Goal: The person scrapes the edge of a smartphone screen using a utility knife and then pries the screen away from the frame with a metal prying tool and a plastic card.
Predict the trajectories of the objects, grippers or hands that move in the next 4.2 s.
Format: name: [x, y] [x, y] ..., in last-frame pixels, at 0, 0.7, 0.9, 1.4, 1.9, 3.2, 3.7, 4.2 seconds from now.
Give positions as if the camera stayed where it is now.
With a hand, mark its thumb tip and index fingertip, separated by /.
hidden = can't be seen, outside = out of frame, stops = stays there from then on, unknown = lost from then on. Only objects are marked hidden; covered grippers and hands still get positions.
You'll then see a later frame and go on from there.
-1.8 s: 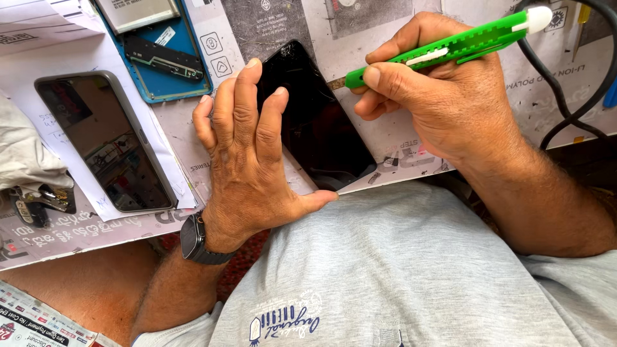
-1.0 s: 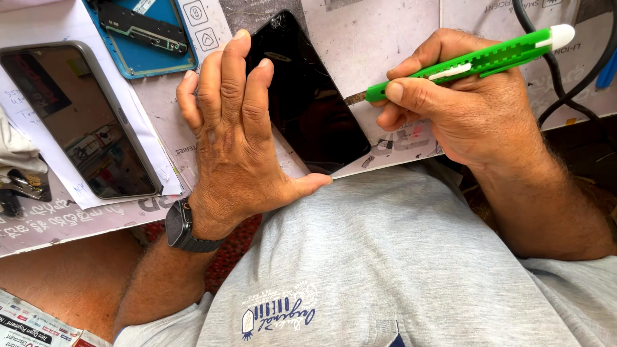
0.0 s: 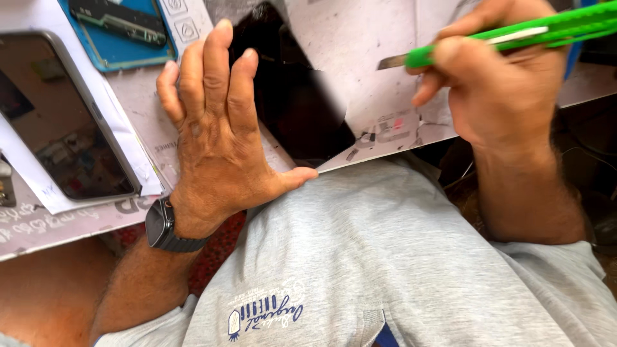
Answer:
black smartphone with cracked screen: [289, 85] [289, 85] [289, 85] [289, 85] [289, 85] [289, 85] [273, 54] [276, 66]
green utility knife: [501, 40] [441, 23] outside outside outside stops
left hand: [309, 176]/[249, 58] [319, 157]/[276, 32] [321, 155]/[282, 32] [323, 152]/[283, 30] [323, 149]/[279, 23] [314, 126]/outside [312, 102]/outside [300, 76]/[256, 14]
right hand: [432, 48]/[429, 48] [384, 61]/[416, 35] [366, 71]/[441, 64] [368, 37]/outside [579, 32]/outside unknown

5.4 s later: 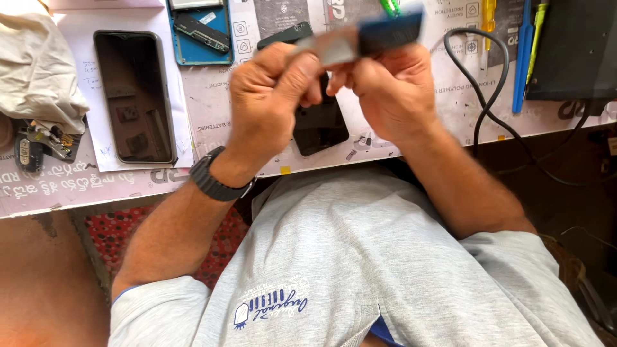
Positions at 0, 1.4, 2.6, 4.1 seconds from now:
black smartphone with cracked screen: [308, 101] [281, 79] [237, 62] [282, 48]
metal prying tool with blue and black handle: [359, 42] [418, 50] [399, 65] [390, 56]
left hand: [309, 58]/[320, 75] [261, 62]/[276, 43] [195, 45]/[289, 57] [271, 37]/[304, 27]
right hand: [358, 65]/[350, 47] [414, 48]/[400, 54] [393, 68]/[380, 65] [369, 56]/[376, 38]

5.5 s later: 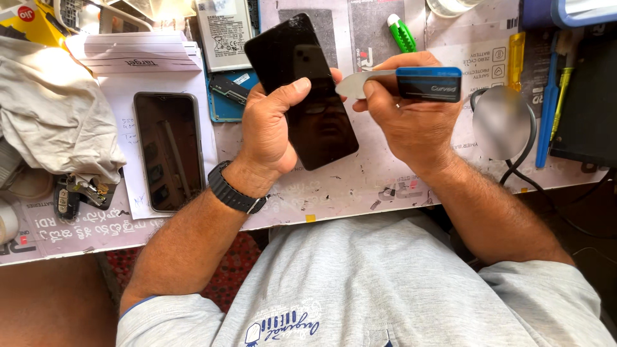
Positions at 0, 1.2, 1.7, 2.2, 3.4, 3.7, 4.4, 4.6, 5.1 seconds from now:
black smartphone with cracked screen: [302, 92] [305, 89] [306, 93] [308, 94] [319, 113] [319, 116] [319, 118] [321, 126] [326, 125]
metal prying tool with blue and black handle: [398, 85] [396, 85] [391, 89] [400, 82] [392, 80] [388, 84] [386, 85] [388, 91] [392, 74]
left hand: [304, 83]/[321, 68] [308, 87]/[324, 70] [310, 89]/[326, 68] [286, 69]/[328, 52] [280, 71]/[321, 32] [280, 63]/[320, 45] [284, 71]/[324, 48] [278, 71]/[323, 57] [283, 41]/[324, 32]
right hand: [375, 83]/[382, 70] [371, 85]/[376, 79] [365, 92]/[374, 88] [383, 85]/[385, 82] [376, 86]/[379, 87] [371, 89]/[367, 89] [368, 90]/[365, 92] [371, 98]/[368, 102] [376, 80]/[371, 81]

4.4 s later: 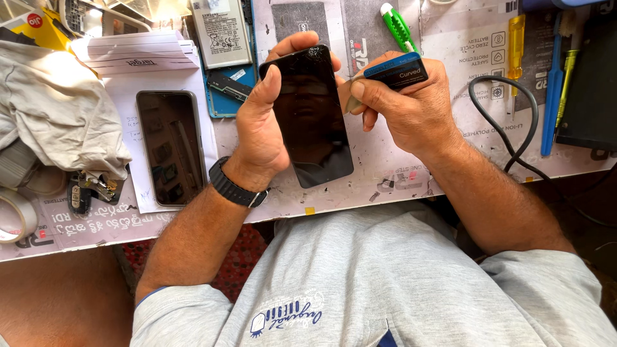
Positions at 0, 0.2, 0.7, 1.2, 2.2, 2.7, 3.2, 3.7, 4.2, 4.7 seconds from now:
black smartphone with cracked screen: [308, 116] [311, 123] [318, 122] [303, 125] [305, 109] [313, 108] [315, 111] [322, 117] [321, 123] [322, 127]
metal prying tool with blue and black handle: [376, 80] [377, 86] [381, 68] [375, 83] [371, 88] [367, 91] [370, 93] [374, 95] stops
left hand: [271, 70]/[310, 46] [264, 71]/[310, 55] [269, 41]/[310, 30] [250, 51]/[299, 43] [261, 39]/[303, 29] [263, 36]/[303, 33] [264, 42]/[307, 41] [278, 45]/[319, 47] [294, 49]/[330, 57] [297, 51]/[336, 59]
right hand: [358, 85]/[356, 88] [360, 93]/[358, 97] [365, 75]/[361, 76] [382, 82]/[379, 78] [370, 88]/[361, 69] [354, 87]/[358, 89] [357, 88]/[362, 87] [357, 91]/[362, 90] stops

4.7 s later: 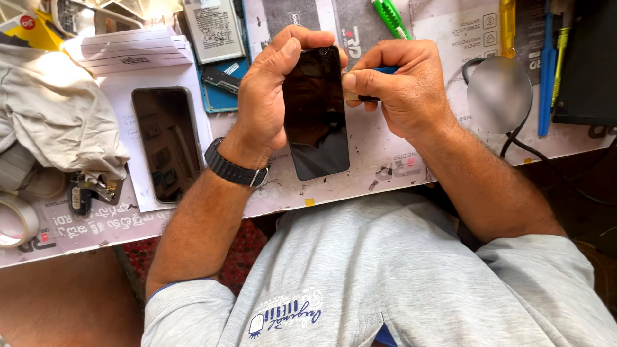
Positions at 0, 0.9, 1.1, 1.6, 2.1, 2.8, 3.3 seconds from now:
black smartphone with cracked screen: [315, 113] [317, 121] [316, 118] [297, 106] [292, 106] stops
metal prying tool with blue and black handle: [366, 83] [368, 82] [366, 78] [356, 90] [351, 106] stops
left hand: [289, 40]/[326, 48] [301, 48]/[336, 59] [291, 43]/[329, 54] [264, 31]/[303, 40] [255, 42]/[284, 61] [241, 33]/[293, 54] [237, 32]/[288, 44]
right hand: [350, 79]/[355, 80] [349, 77]/[355, 81] [347, 72]/[353, 76] [342, 89]/[348, 89] [334, 113]/[340, 110] stops

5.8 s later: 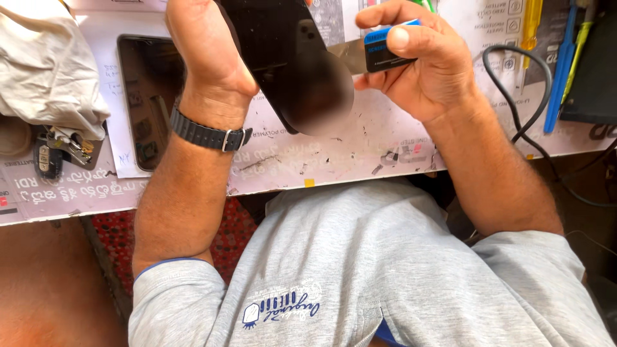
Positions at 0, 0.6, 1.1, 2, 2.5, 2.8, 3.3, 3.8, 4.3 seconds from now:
black smartphone with cracked screen: [284, 53] [286, 47] [289, 48] [289, 50] [291, 52] [292, 54] [302, 48] [312, 52] [330, 75]
metal prying tool with blue and black handle: [370, 52] [372, 45] [368, 41] [372, 50] [369, 58] [374, 57] [379, 54] [387, 47] [395, 29]
right hand: [402, 37]/[373, 29] [351, 64]/[357, 44] [350, 64]/[353, 51] [348, 74]/[355, 62] [346, 84]/[352, 71] [350, 80]/[357, 67] [358, 83]/[358, 68] [358, 64]/[364, 57] [366, 46]/[371, 34]

